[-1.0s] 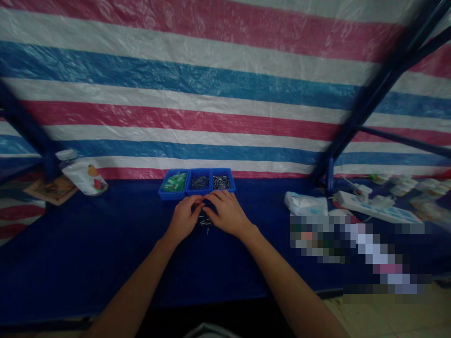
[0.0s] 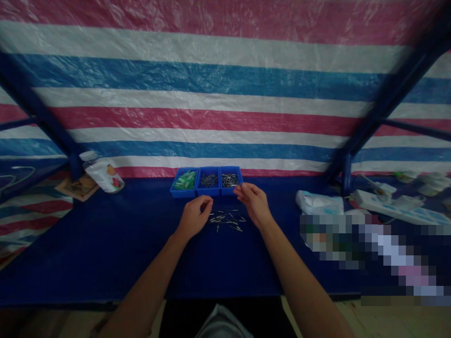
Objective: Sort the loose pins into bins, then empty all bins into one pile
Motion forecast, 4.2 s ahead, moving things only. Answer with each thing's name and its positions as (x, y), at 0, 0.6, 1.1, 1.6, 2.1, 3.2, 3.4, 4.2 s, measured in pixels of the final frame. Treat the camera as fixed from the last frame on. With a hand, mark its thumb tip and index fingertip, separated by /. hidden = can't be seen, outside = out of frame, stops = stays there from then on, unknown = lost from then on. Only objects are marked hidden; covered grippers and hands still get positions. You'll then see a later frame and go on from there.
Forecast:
left hand: (211, 203)/(213, 204) (209, 204)/(212, 205) (209, 212)/(214, 208) (211, 212)/(215, 212) (210, 211)/(214, 212) (209, 209)/(212, 209) (208, 208)/(210, 209) (215, 206)/(215, 207)
right hand: (241, 185)/(241, 187) (239, 185)/(237, 188) (227, 211)/(226, 210) (229, 208)/(228, 210) (232, 207)/(223, 205) (239, 185)/(244, 195) (240, 184)/(242, 192) (216, 206)/(213, 207)

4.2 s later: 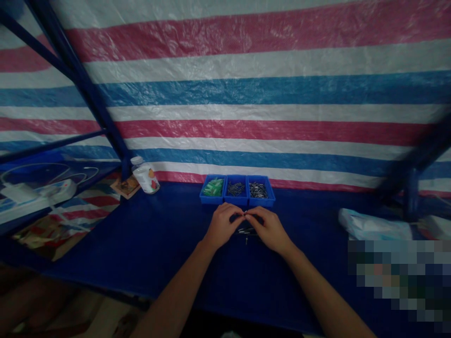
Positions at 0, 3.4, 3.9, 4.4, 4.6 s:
small metal pin: hidden hidden (254, 217) (258, 208) (259, 206)
right hand: (246, 215)/(243, 216) (263, 227)/(255, 222) (260, 216)/(256, 216) (266, 209)/(256, 208) (263, 206)/(257, 205)

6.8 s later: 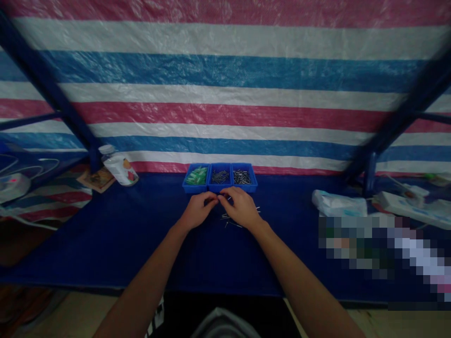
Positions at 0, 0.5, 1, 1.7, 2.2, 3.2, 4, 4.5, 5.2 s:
small metal pin: (218, 197) (221, 196) (248, 185) hidden hidden hidden hidden hidden hidden
small metal pin: hidden hidden hidden hidden (225, 201) (234, 190) hidden hidden hidden
small metal pin: hidden hidden hidden hidden hidden hidden hidden (251, 216) (245, 207)
left hand: (216, 200)/(219, 202) (222, 201)/(221, 195) (228, 212)/(230, 209) (224, 208)/(229, 205) (221, 203)/(224, 202) (220, 201)/(219, 206) (221, 204)/(221, 207) (225, 214)/(226, 213) (224, 213)/(225, 214)
right hand: (220, 197)/(219, 196) (227, 192)/(228, 198) (248, 177)/(248, 187) (231, 203)/(226, 204) (231, 200)/(227, 202) (233, 191)/(230, 186) (244, 182)/(243, 188) (250, 210)/(248, 209) (249, 206)/(244, 208)

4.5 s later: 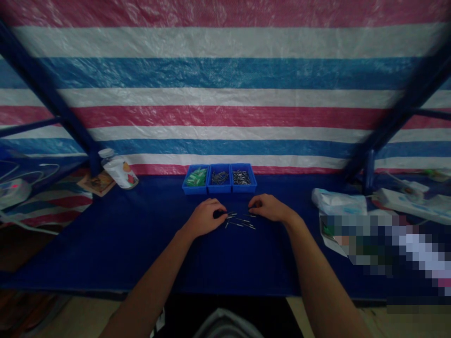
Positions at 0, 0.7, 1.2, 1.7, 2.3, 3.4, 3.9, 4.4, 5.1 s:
small metal pin: (252, 216) (246, 207) (239, 195) (254, 177) hidden hidden hidden hidden hidden
small metal pin: hidden hidden (251, 211) (251, 211) (251, 211) (242, 199) (250, 185) hidden hidden
small metal pin: hidden hidden hidden hidden (231, 213) (227, 208) (226, 206) (227, 203) (226, 201)
left hand: (226, 214)/(227, 213) (225, 213)/(226, 214) (225, 213)/(226, 214) (224, 211)/(225, 212) (223, 210)/(224, 213) (221, 206)/(222, 210) (222, 204)/(222, 208) (221, 202)/(222, 205) (221, 200)/(224, 201)
right hand: (251, 210)/(249, 209) (249, 206)/(245, 208) (242, 189)/(239, 189) (258, 176)/(257, 177) (255, 178)/(252, 185) (241, 193)/(237, 186) (255, 178)/(258, 189) (237, 190)/(238, 197) (229, 197)/(233, 206)

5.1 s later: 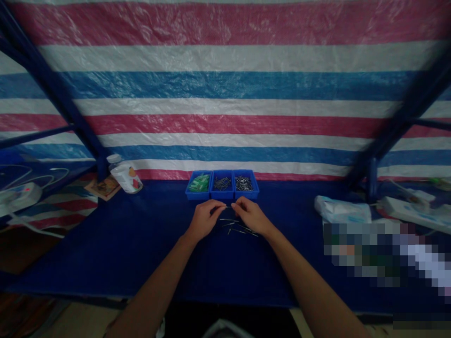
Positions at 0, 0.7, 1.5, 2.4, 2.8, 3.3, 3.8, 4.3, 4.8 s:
small metal pin: (228, 207) (244, 192) hidden hidden hidden hidden hidden hidden hidden
small metal pin: hidden (227, 220) (229, 219) (228, 206) (254, 194) hidden hidden hidden hidden
small metal pin: hidden hidden hidden hidden (235, 222) (235, 222) (232, 223) (236, 208) (239, 204)
left hand: (223, 206)/(227, 207) (224, 209)/(227, 207) (223, 218)/(225, 218) (224, 208)/(225, 211) (224, 211)/(224, 213) (224, 212)/(225, 214) (225, 221)/(226, 220) (227, 224)/(227, 224) (226, 222)/(228, 224)
right hand: (231, 203)/(236, 212) (246, 194)/(246, 194) (250, 190)/(247, 193) (231, 202)/(232, 209) (255, 193)/(254, 193) (251, 188)/(248, 194) (234, 218)/(232, 220) (238, 208)/(232, 206) (238, 200)/(234, 195)

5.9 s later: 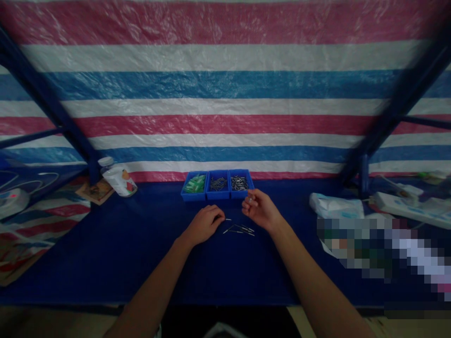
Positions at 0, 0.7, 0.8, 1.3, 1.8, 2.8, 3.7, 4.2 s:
small metal pin: (228, 220) (225, 211) (223, 208) (224, 199) (254, 188) hidden hidden hidden
small metal pin: hidden hidden hidden hidden (227, 231) (228, 217) (227, 201) (257, 196)
left hand: (223, 216)/(224, 220) (221, 211)/(222, 210) (220, 209)/(221, 207) (219, 207)/(220, 205) (223, 213)/(222, 215) (224, 217)/(223, 219) (222, 211)/(223, 210) (221, 214)/(223, 216)
right hand: (248, 189)/(255, 197) (230, 208)/(224, 206) (227, 212)/(219, 208) (229, 206)/(222, 200) (254, 183)/(252, 187) (243, 191)/(240, 195) (232, 198)/(234, 204) (251, 194)/(252, 196)

